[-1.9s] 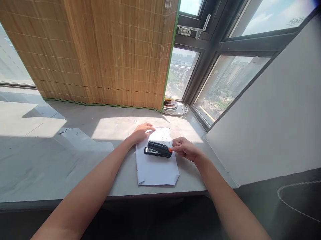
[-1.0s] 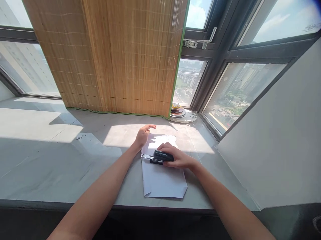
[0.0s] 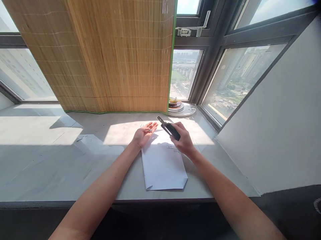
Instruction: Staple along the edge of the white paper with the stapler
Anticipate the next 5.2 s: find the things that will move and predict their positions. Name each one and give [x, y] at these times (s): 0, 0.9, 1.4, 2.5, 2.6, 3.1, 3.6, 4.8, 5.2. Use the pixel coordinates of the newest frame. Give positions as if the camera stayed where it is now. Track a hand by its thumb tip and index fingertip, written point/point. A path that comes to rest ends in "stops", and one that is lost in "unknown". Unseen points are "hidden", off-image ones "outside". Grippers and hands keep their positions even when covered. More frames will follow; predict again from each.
black stapler with orange button: [171, 131] [163, 156] [163, 156] [163, 156] [163, 156] [175, 132] [172, 136] [174, 142] [176, 136]
small strips of staples: [148, 130] [165, 136] [191, 127] [194, 129] stops
small strips of staples: [141, 125] [141, 125] [141, 125] [143, 122] [145, 122] [150, 123] [160, 132] hidden hidden
left hand: [152, 128]/[154, 122] [165, 137]/[166, 137] [140, 124]/[139, 122] [141, 123]/[145, 124] [142, 123]/[147, 124] [150, 123]/[151, 119] [161, 134]/[163, 134] [168, 146]/[168, 134] [158, 128]/[159, 127]
right hand: [171, 136]/[166, 127] [162, 141]/[163, 137] [191, 128]/[190, 129] [169, 152]/[164, 145] [163, 168]/[154, 151] [173, 135]/[169, 126] [171, 138]/[165, 129] [171, 144]/[166, 136] [174, 138]/[171, 129]

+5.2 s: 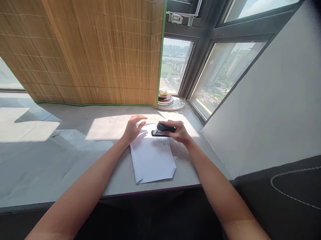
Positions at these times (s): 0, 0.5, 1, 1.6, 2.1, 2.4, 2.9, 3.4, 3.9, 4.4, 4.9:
black stapler with orange button: [164, 130] [175, 129] [172, 133] [169, 133] [169, 133] [169, 133] [166, 135] [178, 124] [149, 140] [182, 144] [185, 150]
white paper: [152, 154] [152, 145] [151, 148] [151, 150] [151, 150] [151, 150] [151, 150] [151, 150] [151, 150] [185, 155] [186, 155]
left hand: [146, 122]/[147, 120] [136, 122]/[137, 124] [155, 140]/[159, 137] [158, 148]/[166, 144] [158, 148]/[166, 144] [158, 148]/[166, 143] [157, 148]/[165, 145] [157, 149]/[164, 142] [131, 113]/[131, 122] [132, 114]/[129, 124] [101, 109]/[103, 123]
right hand: [162, 132]/[160, 122] [171, 132]/[169, 124] [167, 133]/[166, 131] [162, 133]/[160, 132] [162, 134]/[160, 133] [162, 134]/[161, 135] [162, 137]/[162, 140] [177, 126]/[179, 126] [150, 146]/[151, 145] [179, 147]/[182, 148] [176, 132]/[180, 122]

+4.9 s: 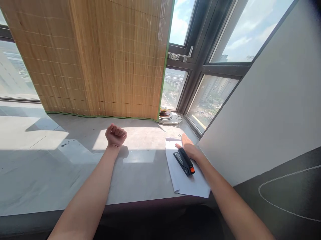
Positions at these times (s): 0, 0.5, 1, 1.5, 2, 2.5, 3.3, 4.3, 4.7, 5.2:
black stapler with orange button: [185, 162] [141, 157] [125, 158] [153, 156] [156, 156] [155, 155] [155, 142] [155, 143] [155, 143] [158, 138]
white paper: [186, 167] [142, 164] [127, 166] [155, 163] [159, 162] stops
left hand: [113, 122]/[112, 134] [91, 124]/[100, 136] [94, 124]/[101, 136] [121, 122]/[117, 133] [142, 133]/[143, 137] [146, 141]/[148, 143] [141, 139]/[145, 141] [136, 126]/[144, 135] [135, 125]/[144, 135] [129, 123]/[141, 127]
right hand: [176, 145]/[179, 135] [139, 140]/[143, 131] [130, 138]/[128, 135] [153, 145]/[149, 140] [156, 142]/[155, 145] [155, 158]/[155, 151] [157, 141]/[153, 137] [167, 139]/[175, 144] [166, 137]/[170, 144] [157, 141]/[157, 138]

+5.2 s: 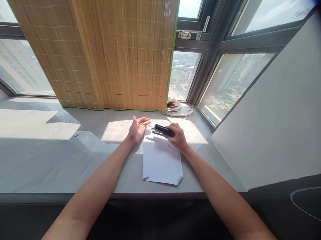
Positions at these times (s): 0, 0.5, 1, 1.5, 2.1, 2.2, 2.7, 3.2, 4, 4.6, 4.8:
black stapler with orange button: [164, 131] [160, 131] [161, 136] [162, 137] [163, 137] [163, 137] [163, 137] [163, 137] [168, 131] stops
small strips of staples: [140, 123] [140, 123] [140, 123] [140, 123] [140, 123] [140, 123] [140, 123] [139, 126] [145, 125] [154, 129] hidden
small strips of staples: hidden hidden [142, 127] [144, 119] [158, 129] [159, 129] [185, 127] stops
left hand: [133, 114]/[146, 119] [146, 122]/[151, 124] [144, 120]/[147, 118] [146, 119]/[146, 116] [161, 130]/[160, 131] [162, 130]/[160, 130] [140, 125]/[139, 124] [138, 127]/[139, 128] [145, 122]/[144, 123] [155, 130]/[155, 129] [157, 132]/[156, 131]
right hand: [163, 133]/[163, 130] [164, 133]/[156, 133] [159, 139]/[160, 134] [161, 138]/[160, 132] [160, 133]/[159, 132] [160, 132]/[159, 133] [188, 129]/[186, 129] [179, 123]/[176, 124] [167, 132]/[165, 127] stops

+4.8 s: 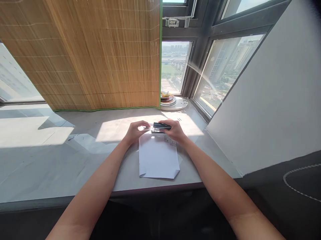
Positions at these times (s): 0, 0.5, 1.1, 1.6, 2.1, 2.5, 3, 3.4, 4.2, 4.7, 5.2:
black stapler with orange button: [161, 127] [163, 127] [161, 131] [170, 126] [187, 142] [182, 142] [179, 141] [180, 141] [178, 141] [178, 142] [185, 137]
left hand: [151, 128]/[150, 127] [151, 130]/[151, 130] [154, 133]/[152, 128] [150, 130]/[150, 127] [146, 125]/[146, 126] [158, 136]/[161, 135] unknown
right hand: [160, 129]/[158, 123] [161, 129]/[160, 122] [159, 133]/[157, 125] [168, 127]/[168, 120] [186, 143]/[185, 136] [181, 143]/[177, 136] [180, 142]/[175, 136] [181, 141]/[175, 136] [179, 142]/[173, 137] [178, 143]/[170, 139] [185, 137]/[182, 130]

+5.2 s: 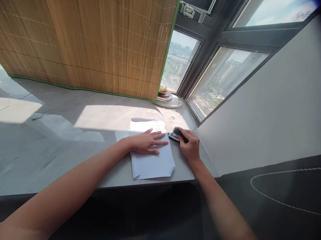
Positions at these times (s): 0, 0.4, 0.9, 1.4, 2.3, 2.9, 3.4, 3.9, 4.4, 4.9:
black stapler with orange button: [179, 136] [178, 130] [165, 139] [174, 142] [115, 136] [149, 140] stops
white paper: [151, 150] [151, 150] [168, 154] [175, 155] [116, 151] [150, 153] [151, 148] stops
left hand: [159, 155]/[169, 144] [146, 113]/[144, 122] [123, 101]/[116, 113] [104, 95]/[101, 111] [68, 96]/[80, 109] [131, 107]/[126, 117] [137, 122]/[143, 123] [140, 122]/[143, 121] stops
right hand: [179, 135]/[177, 128] [175, 133]/[178, 122] [166, 142]/[164, 131] [179, 126]/[178, 117] [112, 119]/[120, 106] [145, 124]/[150, 113] [140, 135]/[146, 131] [146, 136]/[141, 130] [162, 134]/[162, 140] [161, 130]/[161, 136]

